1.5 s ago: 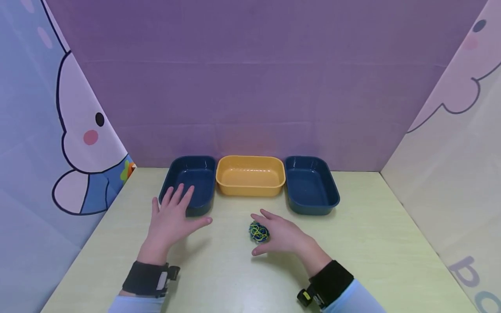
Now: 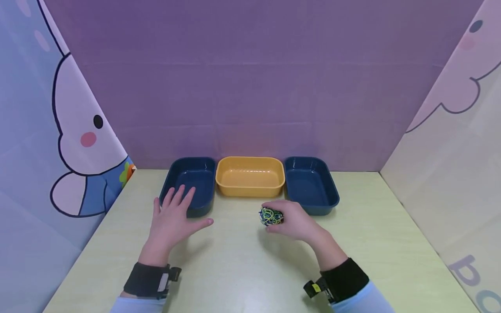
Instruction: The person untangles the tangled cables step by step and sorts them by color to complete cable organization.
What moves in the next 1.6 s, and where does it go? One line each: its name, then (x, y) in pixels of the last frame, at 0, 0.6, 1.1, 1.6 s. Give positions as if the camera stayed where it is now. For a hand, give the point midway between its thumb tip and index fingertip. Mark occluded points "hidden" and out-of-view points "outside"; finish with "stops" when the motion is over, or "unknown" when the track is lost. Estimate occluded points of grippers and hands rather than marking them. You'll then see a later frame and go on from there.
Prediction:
tangled ball of colored wires: (271, 217) (318, 202) (322, 201) (315, 202)
left hand: (204, 201) (203, 200) (209, 198) (233, 194)
right hand: (261, 213) (305, 198) (308, 197) (303, 198)

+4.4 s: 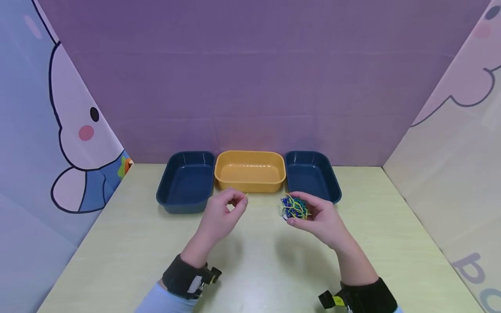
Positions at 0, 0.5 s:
tangled ball of colored wires: (294, 208) (307, 201)
yellow wire: (265, 197) (256, 190)
left hand: (244, 198) (223, 186)
right hand: (284, 204) (297, 198)

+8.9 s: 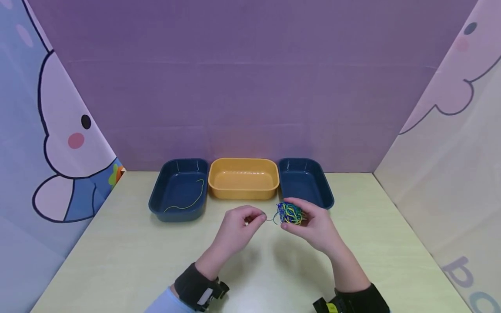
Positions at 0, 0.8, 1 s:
tangled ball of colored wires: (290, 213) (300, 209) (301, 208)
green wire: (272, 220) (266, 209) (264, 207)
left hand: (263, 213) (245, 204) (240, 201)
right hand: (279, 209) (288, 204) (290, 203)

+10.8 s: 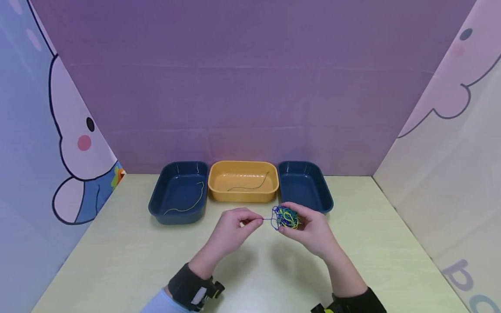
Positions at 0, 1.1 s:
tangled ball of colored wires: (287, 217) (298, 212)
blue wire: (268, 219) (263, 208)
left hand: (260, 217) (242, 206)
right hand: (276, 213) (288, 208)

